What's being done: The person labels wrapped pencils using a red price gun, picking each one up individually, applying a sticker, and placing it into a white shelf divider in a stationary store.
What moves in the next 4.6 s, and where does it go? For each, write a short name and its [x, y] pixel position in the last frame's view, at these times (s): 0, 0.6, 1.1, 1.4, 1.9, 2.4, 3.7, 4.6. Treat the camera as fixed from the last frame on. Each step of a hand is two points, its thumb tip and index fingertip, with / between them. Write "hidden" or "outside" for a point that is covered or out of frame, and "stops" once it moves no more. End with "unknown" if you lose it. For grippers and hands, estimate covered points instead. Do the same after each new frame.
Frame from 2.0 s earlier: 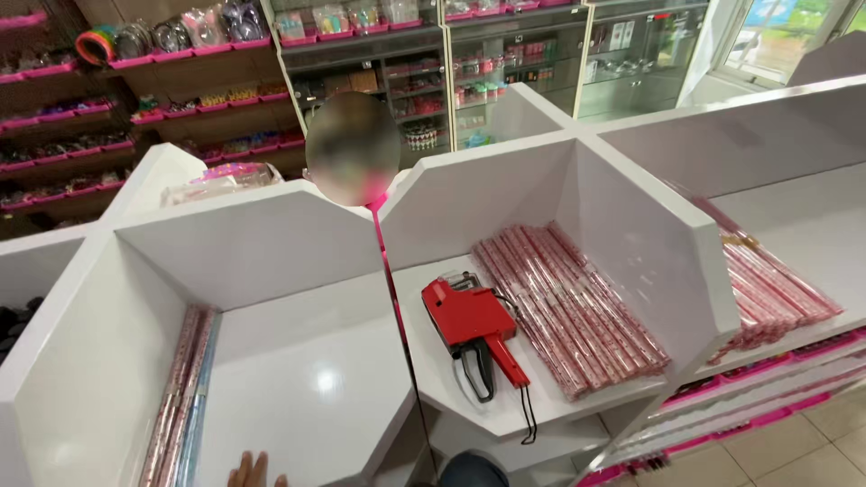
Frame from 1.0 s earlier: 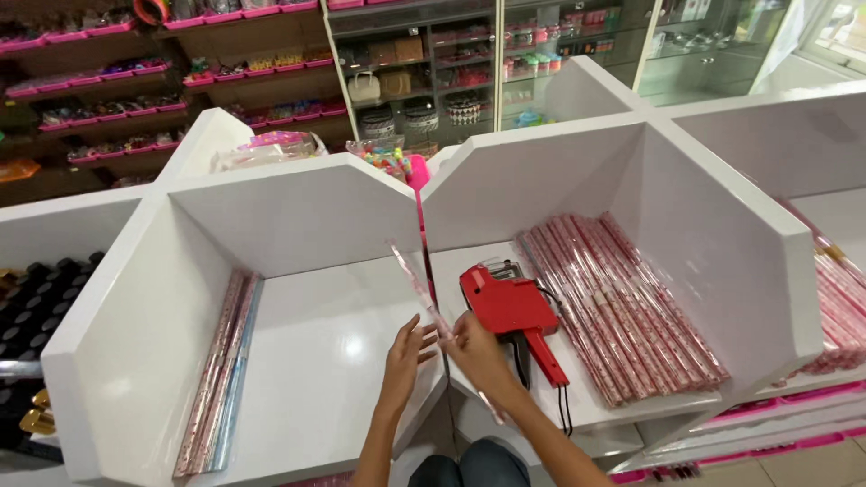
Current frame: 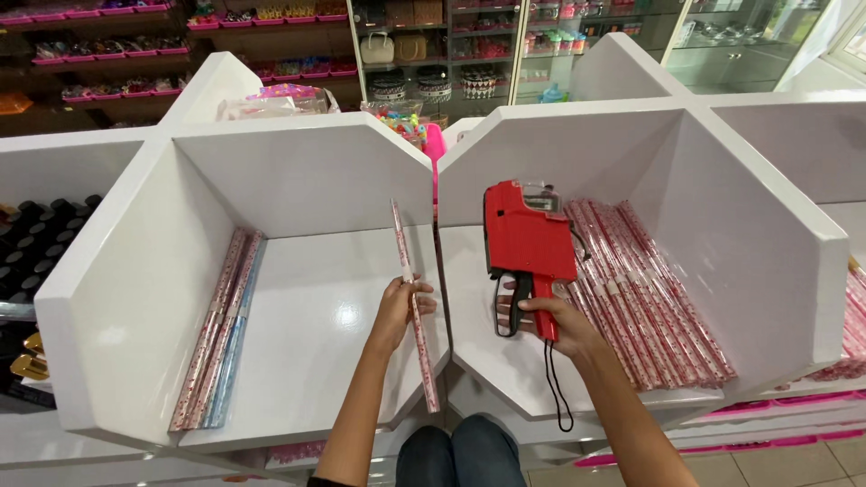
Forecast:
red price gun: [529, 246] [508, 261] [502, 275] [501, 281] [516, 279] stops
pink patterned wrapped roll: [413, 304] [412, 305] [406, 297] [416, 295] [398, 299] [411, 298] [444, 312] [446, 310]
left hand: [416, 283]/[417, 275] [413, 276]/[420, 258] [416, 249]/[427, 253] [431, 248]/[438, 258] [411, 271]/[414, 276] [423, 275]/[426, 281] [446, 293]/[450, 291] [440, 294]/[442, 282]
right hand: [517, 300]/[514, 285] [507, 295]/[510, 317] [504, 317]/[502, 326] [503, 324]/[502, 332] [513, 310]/[513, 324] [523, 306]/[545, 328] [469, 281]/[467, 281] [450, 295]/[452, 297]

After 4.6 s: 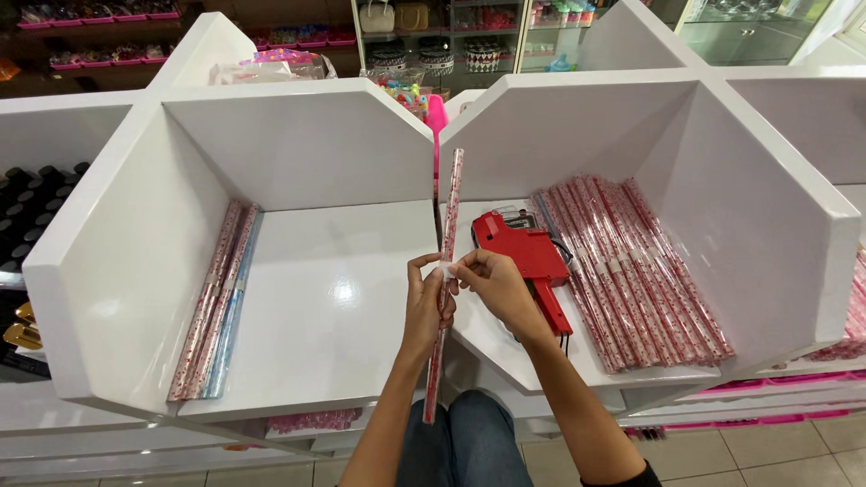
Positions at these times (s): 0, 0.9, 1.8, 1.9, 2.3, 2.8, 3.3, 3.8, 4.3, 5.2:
red price gun: [524, 257] [524, 257] [524, 257] [524, 257] [524, 257] [524, 257] [524, 257] [516, 249] [513, 264] [503, 276]
pink patterned wrapped roll: [444, 285] [449, 274] [273, 309] [243, 320] [237, 303] [246, 321] stops
pink patterned wrapped roll: hidden hidden hidden hidden [586, 268] [594, 270] [428, 295] [404, 312] [411, 297] [413, 266]
left hand: [438, 270]/[441, 257] [441, 275]/[443, 283] [289, 293]/[281, 296] [267, 298]/[256, 298] [248, 296]/[221, 290] [277, 290]/[260, 283] [432, 274]/[443, 273] [409, 288]/[420, 288] [419, 275]/[427, 274] [434, 242]/[436, 248]
right hand: [448, 270]/[450, 273] [450, 275]/[451, 276] [536, 272]/[532, 267] [559, 269]/[557, 265] [573, 288]/[584, 287] [588, 277]/[606, 277] [468, 299]/[479, 293] [511, 285]/[524, 290] [506, 300]/[505, 313] [503, 324]/[497, 316]

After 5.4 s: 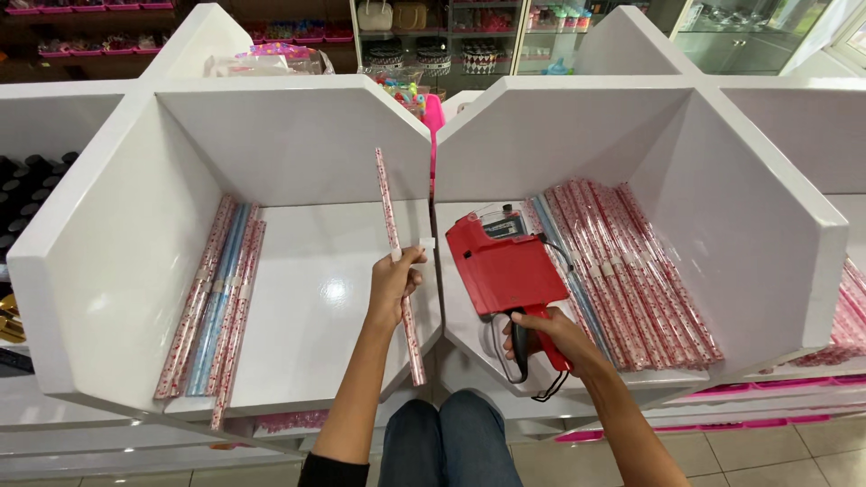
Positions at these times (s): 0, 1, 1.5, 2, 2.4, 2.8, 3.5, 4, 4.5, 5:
red price gun: [507, 275] [527, 265] stops
pink patterned wrapped roll: [399, 268] [419, 281] [433, 287] [435, 287] [439, 274] [440, 275] [428, 274] [226, 302] [225, 305] [228, 318]
pink patterned wrapped roll: hidden hidden hidden hidden hidden hidden hidden hidden [592, 280] [538, 259]
left hand: [423, 249]/[423, 254] [423, 261]/[444, 273] [418, 270]/[448, 273] [431, 275]/[446, 273] [435, 269]/[449, 258] [430, 269]/[434, 273] [426, 272]/[434, 277] [232, 296]/[229, 302] [235, 300]/[206, 302] [340, 288]/[328, 272]
right hand: [506, 317]/[502, 314] [463, 263]/[462, 266] [451, 282]/[448, 285] [445, 280]/[443, 285] [443, 276]/[446, 274] [441, 276]/[442, 276] [440, 281]/[432, 275] [564, 280]/[563, 274] [584, 290]/[605, 282] [538, 272]/[547, 275]

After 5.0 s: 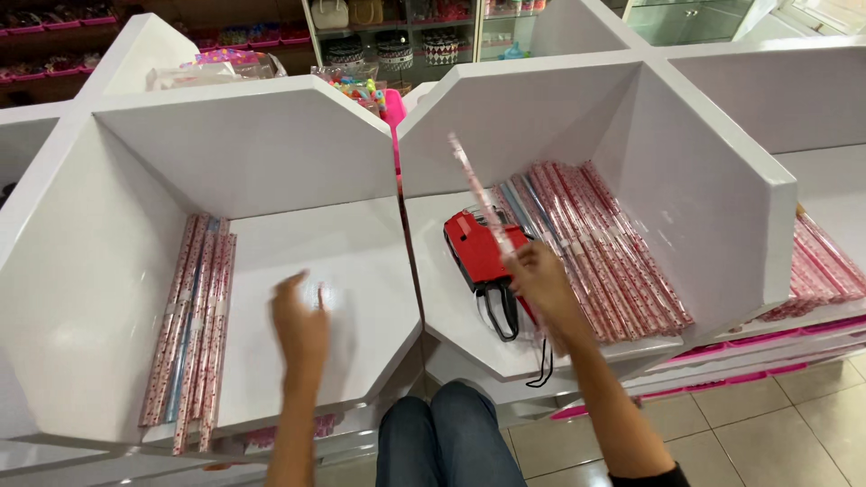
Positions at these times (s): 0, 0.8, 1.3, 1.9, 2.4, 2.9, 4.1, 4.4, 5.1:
red price gun: [484, 252] [492, 253] [492, 237] [472, 258] [466, 265] [473, 257] [482, 250] stops
pink patterned wrapped roll: [506, 246] [377, 312] [382, 311] [383, 291] [379, 262] [365, 272] [380, 284] [388, 279] [388, 261]
left hand: [310, 298]/[296, 283] [378, 289]/[392, 288] [382, 289]/[396, 286] [387, 270]/[399, 270] [391, 237]/[400, 247] [384, 254]/[385, 260] [391, 266]/[401, 272] [401, 265]/[409, 270] [387, 258]/[399, 244]
right hand: [507, 259]/[517, 261] [497, 287]/[519, 299] [494, 302]/[489, 285] [482, 298]/[490, 314] [483, 312]/[473, 321] [486, 300]/[479, 312] [479, 274]/[505, 293] [426, 259]/[425, 265] [403, 305]/[428, 260]

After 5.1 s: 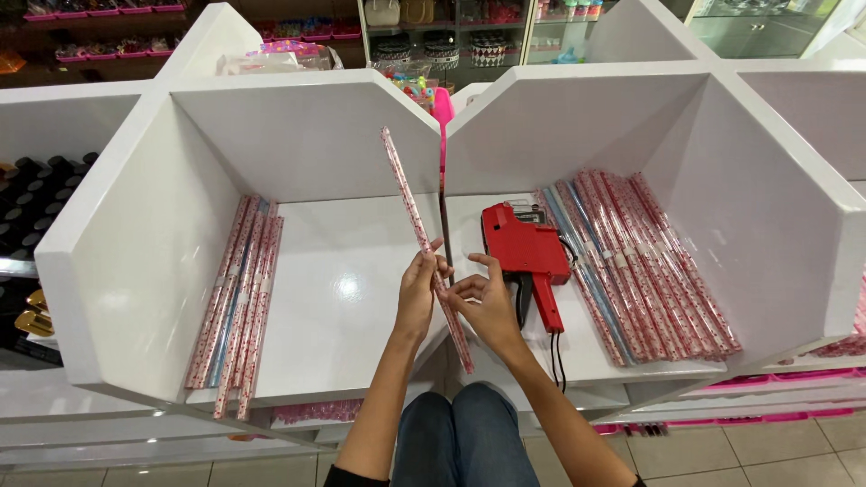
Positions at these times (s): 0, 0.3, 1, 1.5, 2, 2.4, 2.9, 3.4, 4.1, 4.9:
pink patterned wrapped roll: [429, 254] [428, 260] [440, 269] [444, 267] [447, 264] [458, 270] [456, 273] [307, 284] [265, 284] [272, 313]
pink patterned wrapped roll: hidden hidden hidden hidden hidden hidden hidden hidden [606, 271] [499, 264]
left hand: [429, 251]/[441, 239] [424, 245]/[434, 232] [431, 256]/[439, 251] [432, 252]/[443, 260] [440, 253]/[446, 261] [451, 258]/[450, 260] [460, 258]/[459, 270] [322, 272]/[318, 280] [271, 290]/[259, 280] [424, 271]/[411, 254]
right hand: [440, 298]/[468, 258] [443, 297]/[470, 259] [462, 243]/[460, 247] [449, 250]/[448, 257] [449, 253]/[451, 258] [463, 257]/[464, 256] [458, 261]/[458, 261] [514, 261]/[508, 251] [590, 274]/[600, 266] [504, 276]/[509, 269]

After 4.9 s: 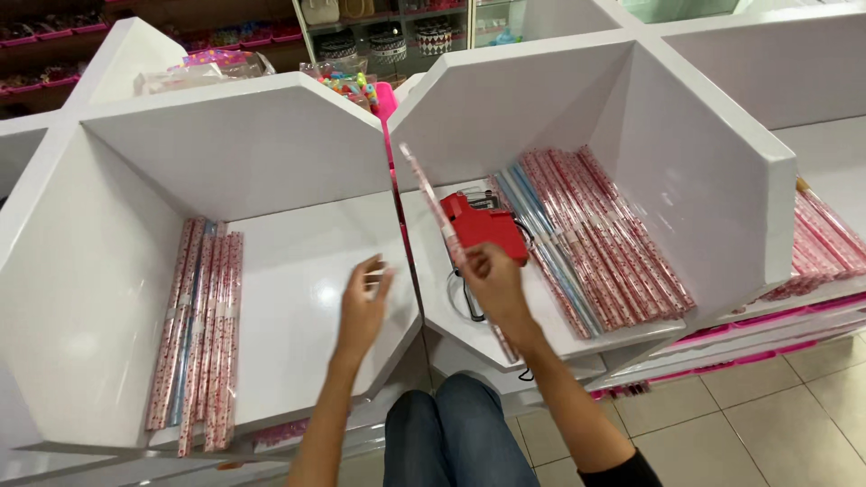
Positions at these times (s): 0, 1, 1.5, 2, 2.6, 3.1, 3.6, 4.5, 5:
red price gun: [487, 234] [484, 225] [477, 239] [470, 252] [464, 271] [476, 255] [483, 240] stops
pink patterned wrapped roll: [459, 254] [378, 302] [383, 284] [385, 283] [379, 276] [370, 287] [376, 289] [407, 288] [421, 291]
left hand: [382, 273]/[367, 258] [380, 278]/[389, 275] [388, 261]/[395, 257] [392, 261]/[398, 258] [390, 247]/[401, 256] [387, 264]/[390, 268] [394, 270]/[396, 274] [419, 271]/[430, 276] [408, 272]/[435, 288]
right hand: [465, 266]/[469, 258] [481, 276]/[479, 264] [487, 273]/[476, 286] [477, 292]/[483, 307] [473, 312]/[469, 310] [478, 291]/[476, 306] [477, 265]/[487, 276] [442, 270]/[440, 267] [427, 275]/[426, 276]

